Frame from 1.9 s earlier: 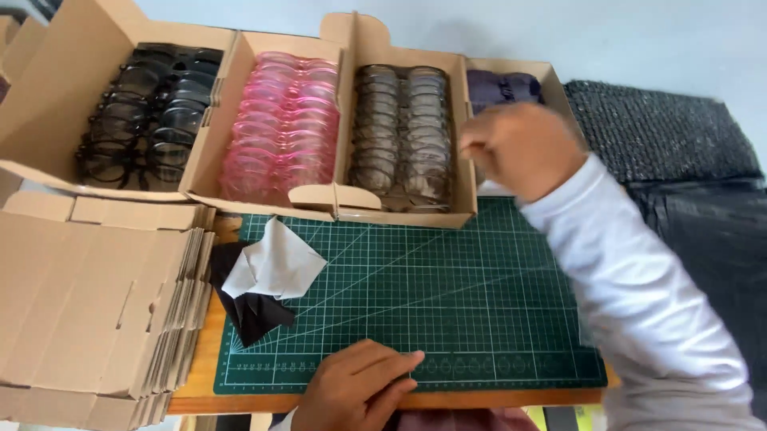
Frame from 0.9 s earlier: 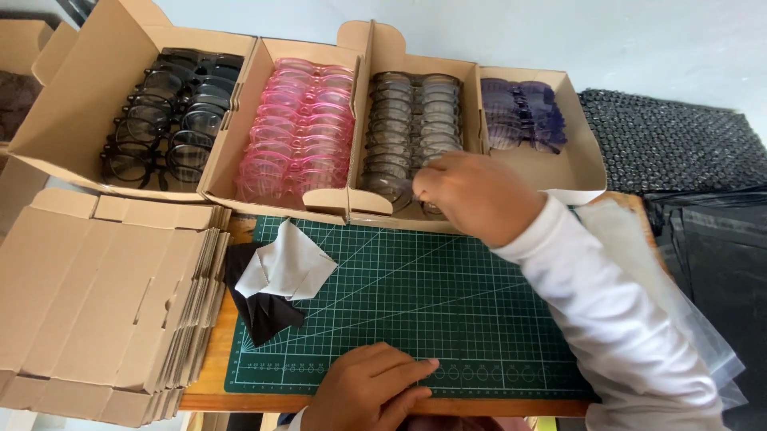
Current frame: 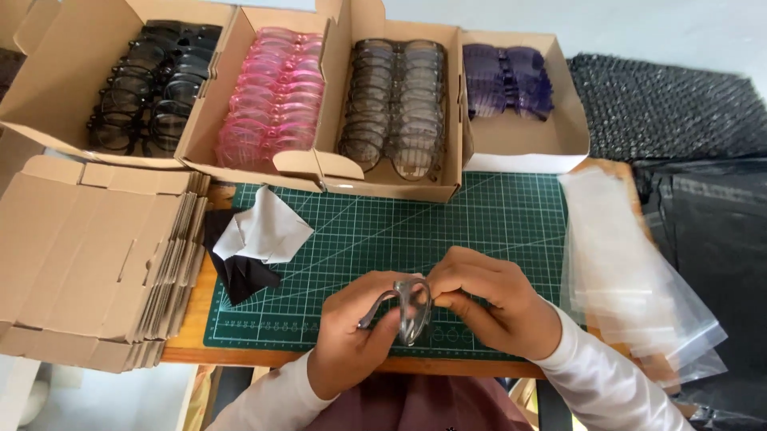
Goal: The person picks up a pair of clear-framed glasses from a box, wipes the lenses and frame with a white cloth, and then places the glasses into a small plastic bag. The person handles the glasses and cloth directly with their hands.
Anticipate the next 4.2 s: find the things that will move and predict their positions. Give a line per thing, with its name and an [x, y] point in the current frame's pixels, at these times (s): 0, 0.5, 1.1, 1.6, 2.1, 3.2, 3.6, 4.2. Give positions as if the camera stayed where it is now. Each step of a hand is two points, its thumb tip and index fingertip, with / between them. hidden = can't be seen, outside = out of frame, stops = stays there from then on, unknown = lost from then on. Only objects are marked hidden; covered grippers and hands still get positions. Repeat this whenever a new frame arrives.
clear gray-framed glasses: [410, 309] [407, 263] [409, 268] [408, 257] [412, 266] [419, 231] [433, 272] [438, 251]
left hand: [401, 303]/[422, 290] [386, 269]/[390, 257] [389, 287]/[386, 291] [351, 292]/[339, 291] [364, 306]/[340, 307] [350, 221]/[353, 207] [350, 199]/[362, 199] [346, 203]/[359, 177]
right hand: [440, 297]/[424, 299] [505, 301]/[488, 265] [448, 272]/[449, 272] [452, 253]/[435, 249] [441, 284]/[434, 280] [537, 220]/[534, 213] [508, 203]/[494, 203] [510, 194]/[487, 185]

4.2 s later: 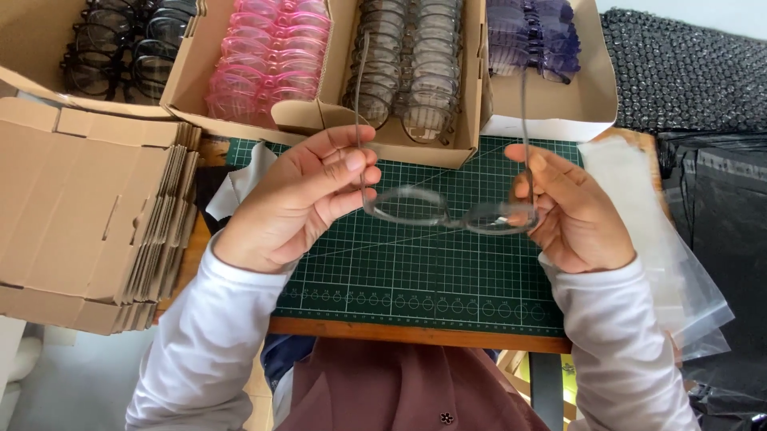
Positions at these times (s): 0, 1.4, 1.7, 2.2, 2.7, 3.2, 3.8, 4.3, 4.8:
clear gray-framed glasses: [453, 219] [407, 165] [413, 167] [406, 195] [417, 187] [479, 206] [460, 180] [465, 230] [500, 235]
left hand: [358, 162]/[372, 133] [331, 188]/[331, 185] [332, 187]/[335, 184] [352, 203]/[353, 195] [386, 231]/[376, 210] [497, 293]/[493, 277] [384, 201]/[388, 156] [361, 184]/[385, 152] [382, 205]/[400, 158]
right hand: [536, 160]/[509, 150] [508, 218]/[513, 218] [518, 212]/[523, 217] [508, 195]/[519, 191] [463, 319]/[442, 301] [490, 306]/[501, 272] [623, 275]/[613, 261] [585, 187]/[573, 195] [592, 173]/[576, 186]

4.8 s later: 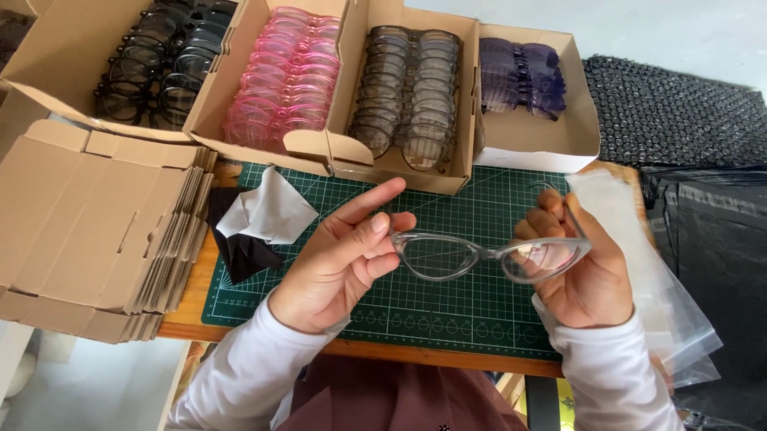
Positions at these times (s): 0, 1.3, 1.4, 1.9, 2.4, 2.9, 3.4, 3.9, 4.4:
clear gray-framed glasses: [489, 254] [405, 223] [413, 224] [423, 231] [411, 215] [481, 157] [430, 177] [437, 148] [437, 156]
left hand: [381, 224]/[398, 183] [335, 231]/[333, 219] [353, 238]/[354, 223] [366, 260]/[364, 242] [446, 310]/[458, 293] [409, 212]/[385, 132] [382, 167]/[385, 160] [386, 188]/[381, 167] [371, 177]/[371, 160]
right hand: [571, 200]/[558, 211] [516, 237]/[518, 227] [513, 234]/[516, 225] [527, 229]/[536, 229] [457, 326]/[471, 288] [532, 233]/[517, 234] [518, 225]/[513, 214] [535, 203]/[531, 184] [523, 226]/[523, 202]

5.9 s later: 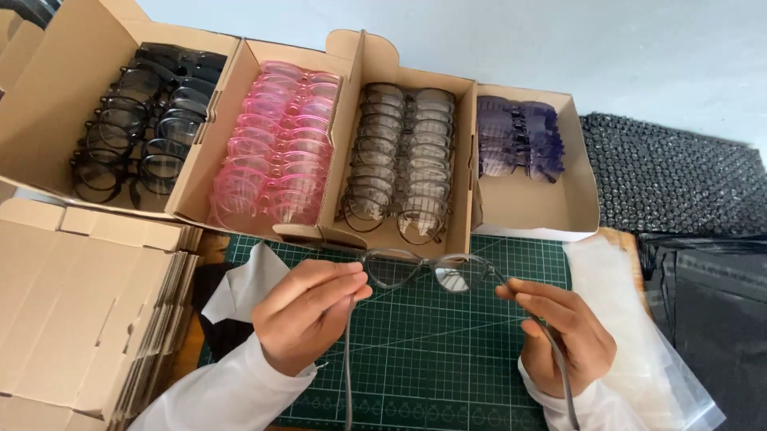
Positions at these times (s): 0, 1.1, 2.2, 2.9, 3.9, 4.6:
clear gray-framed glasses: [427, 265] [431, 272] [470, 324] [437, 309] [416, 281] [405, 273]
left hand: [361, 282]/[361, 277] [371, 287]/[368, 280] [347, 286]/[370, 210] [368, 294]/[372, 279] [378, 314]/[370, 311] [430, 384]/[440, 366]
right hand: [524, 320]/[518, 297] [546, 307]/[537, 284] [516, 262]/[506, 283] [557, 287]/[543, 295] [490, 300]/[510, 282] [471, 392]/[463, 374]

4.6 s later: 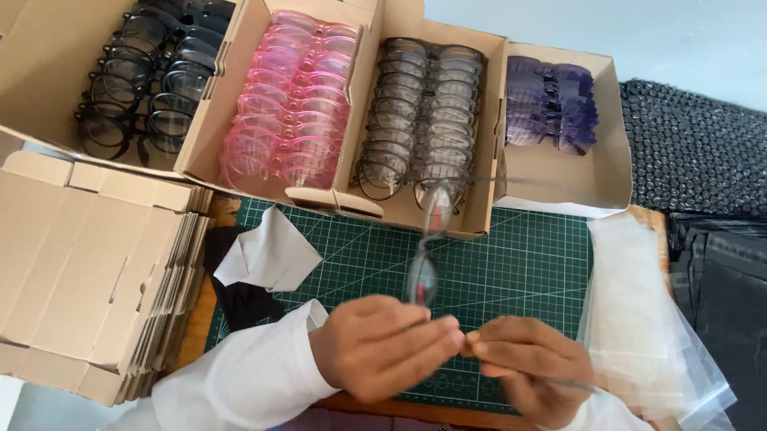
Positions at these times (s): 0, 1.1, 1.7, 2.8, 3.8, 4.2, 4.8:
clear gray-framed glasses: [425, 243] [499, 348] [478, 336] [296, 287] [317, 345] [441, 323] [433, 316]
white cleaning cloth: [268, 254] [268, 254] [268, 254] [268, 254] [310, 327] [477, 247] [474, 262]
left hand: [449, 357]/[460, 339] [410, 261]/[441, 240] [402, 326]/[411, 203] [212, 289]/[211, 275] [273, 252]/[272, 240] [408, 219]/[428, 204] [418, 230]/[437, 232]
right hand: [489, 366]/[481, 348] [635, 273]/[625, 287] [603, 258]/[582, 265] [409, 294]/[404, 283] [358, 325]/[355, 307] [506, 222]/[500, 206] [504, 212]/[465, 195]

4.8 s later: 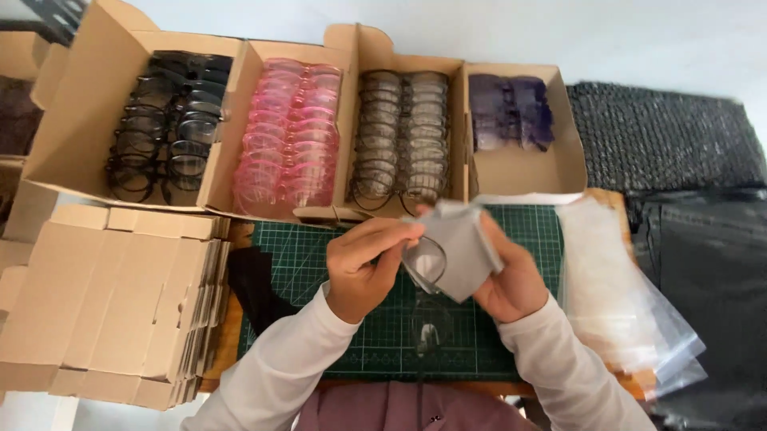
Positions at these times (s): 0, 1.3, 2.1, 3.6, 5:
clear gray-framed glasses: [428, 293] [431, 287] [452, 222] [421, 219] [408, 198]
white cleaning cloth: [455, 249] [449, 271] [489, 227] [460, 217] [460, 194]
left hand: [408, 229]/[423, 229] [447, 266]/[441, 225] [411, 239]/[417, 230] [368, 213]/[380, 205] [336, 217]/[342, 196]
right hand: [476, 207]/[445, 198] [449, 241]/[469, 231] [497, 200]/[530, 207] [461, 220]/[498, 212] [495, 226]/[476, 219]

